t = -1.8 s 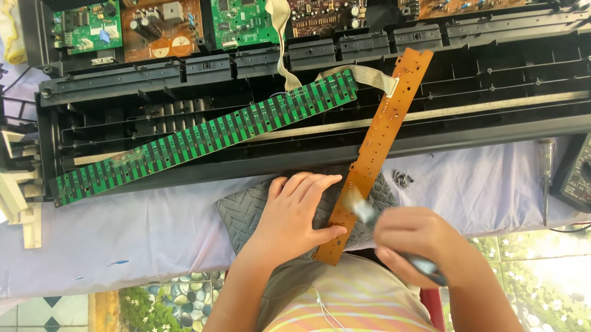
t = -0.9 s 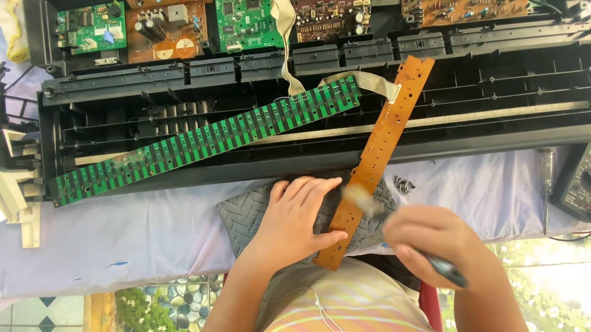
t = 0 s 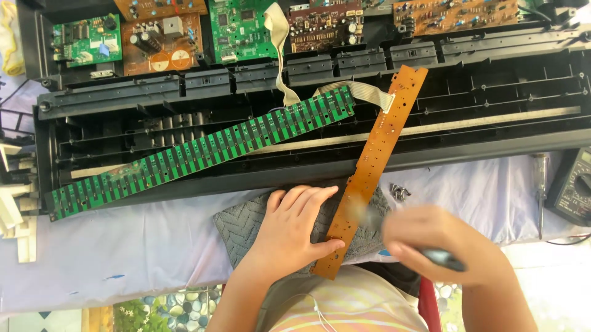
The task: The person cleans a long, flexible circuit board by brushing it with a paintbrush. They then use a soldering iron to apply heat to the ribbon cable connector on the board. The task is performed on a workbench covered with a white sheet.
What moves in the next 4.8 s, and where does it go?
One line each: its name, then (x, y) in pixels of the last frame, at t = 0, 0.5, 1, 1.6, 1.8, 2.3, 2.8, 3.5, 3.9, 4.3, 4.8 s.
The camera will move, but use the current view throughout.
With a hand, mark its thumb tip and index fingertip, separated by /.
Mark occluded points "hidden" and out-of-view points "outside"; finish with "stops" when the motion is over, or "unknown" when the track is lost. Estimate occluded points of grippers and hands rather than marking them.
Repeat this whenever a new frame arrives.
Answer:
paintbrush with dark handle: (404, 236) (394, 228) (398, 219) (405, 244) (410, 212) (408, 193) (411, 188) (419, 176) (458, 194) (425, 163) (429, 148)
right hand: (391, 249)/(401, 260) (380, 254)/(385, 247) (381, 241)/(390, 239) (396, 261)/(427, 264) (393, 226)/(420, 233) (390, 209)/(413, 213) (399, 205)/(413, 211) (402, 191)/(412, 201) (432, 199)/(453, 217) (412, 181)/(421, 190) (414, 162)/(420, 174)

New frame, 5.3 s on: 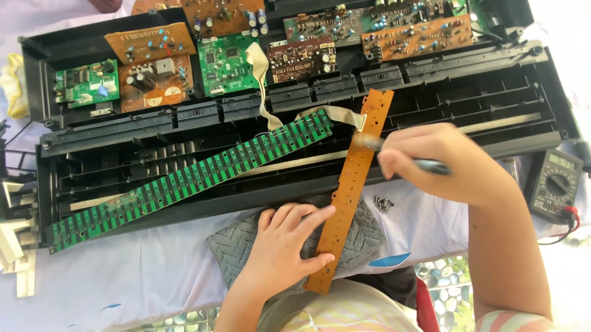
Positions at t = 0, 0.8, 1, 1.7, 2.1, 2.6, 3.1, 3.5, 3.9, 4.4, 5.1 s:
paintbrush with dark handle: (401, 155) (421, 131) (395, 147) (415, 164) (418, 173) (408, 165) (406, 157) (409, 145) (429, 166) (428, 161) (413, 142)
left hand: (330, 258)/(331, 210) (326, 232)/(336, 223) (327, 234)/(336, 226) (327, 234)/(335, 227) (327, 234)/(335, 227) (327, 230)/(331, 229) (328, 230)/(332, 229) (326, 230)/(331, 230) (328, 234)/(335, 230) stops
right hand: (387, 163)/(395, 175) (419, 136)/(424, 129) (399, 157)/(396, 171) (410, 166)/(410, 185) (406, 174)/(420, 193) (402, 169)/(413, 189) (391, 168)/(401, 179) (406, 149)/(409, 168) (425, 158)/(425, 183) (427, 147)/(424, 178) (411, 146)/(397, 159)

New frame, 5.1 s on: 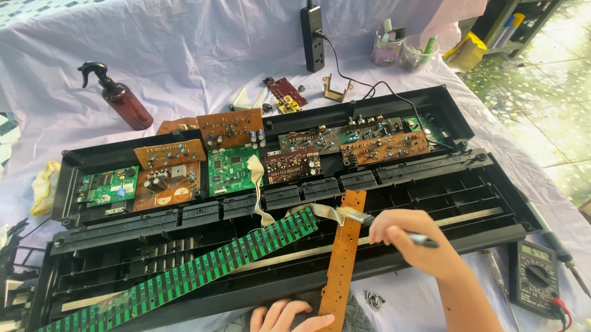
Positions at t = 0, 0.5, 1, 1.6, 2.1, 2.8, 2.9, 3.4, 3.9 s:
paintbrush with dark handle: (388, 227) (393, 226) (399, 220) (398, 217) (416, 222) (405, 205) (401, 217) (396, 206) (411, 205)
right hand: (386, 231)/(377, 242) (392, 228)/(389, 246) (398, 222)/(392, 235) (396, 223)/(398, 203) (421, 210)/(421, 201) (409, 205)/(398, 203) (404, 205)/(392, 217) (396, 211)/(390, 201) (410, 207)/(406, 202)

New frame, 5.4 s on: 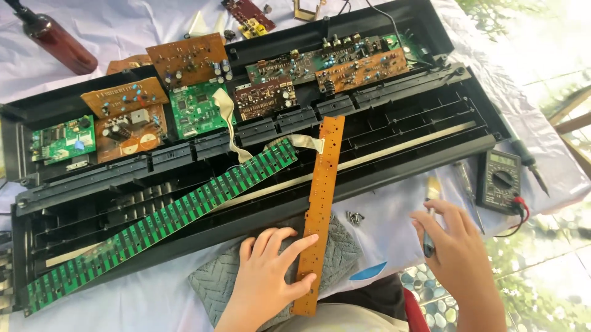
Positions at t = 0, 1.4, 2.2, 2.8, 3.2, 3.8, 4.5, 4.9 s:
paintbrush with dark handle: (431, 218) (452, 199) stops
soldering iron: (521, 149) (521, 149) (539, 110) (525, 49) (488, 63) (509, 58) (403, 97) (398, 93)
left hand: (311, 278)/(313, 237) (312, 277)/(313, 238) (311, 277)/(312, 238) (310, 274)/(310, 236) (310, 276)/(311, 238) (311, 278)/(311, 239) (325, 263)/(320, 240) (324, 263)/(322, 239)
right hand: (417, 229)/(414, 217) (479, 182)/(476, 170) (537, 123)/(551, 122) (533, 29)/(522, 36) (494, 41)/(486, 52) (550, 33)/(539, 2) (392, 101)/(399, 94) (380, 108)/(396, 91)

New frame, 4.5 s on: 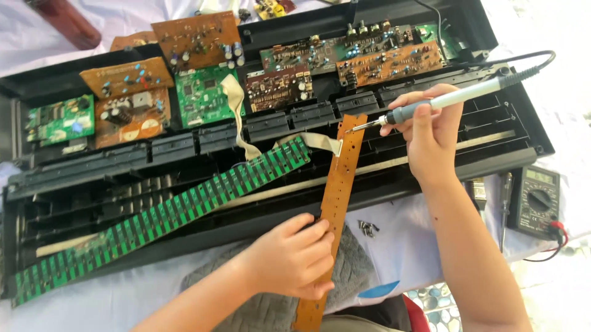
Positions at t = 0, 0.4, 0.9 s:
left hand: (333, 279)/(328, 253) (330, 278)/(330, 252) (324, 274)/(348, 250)
right hand: (421, 104)/(430, 96) (406, 110)/(427, 93) (403, 112)/(424, 93)

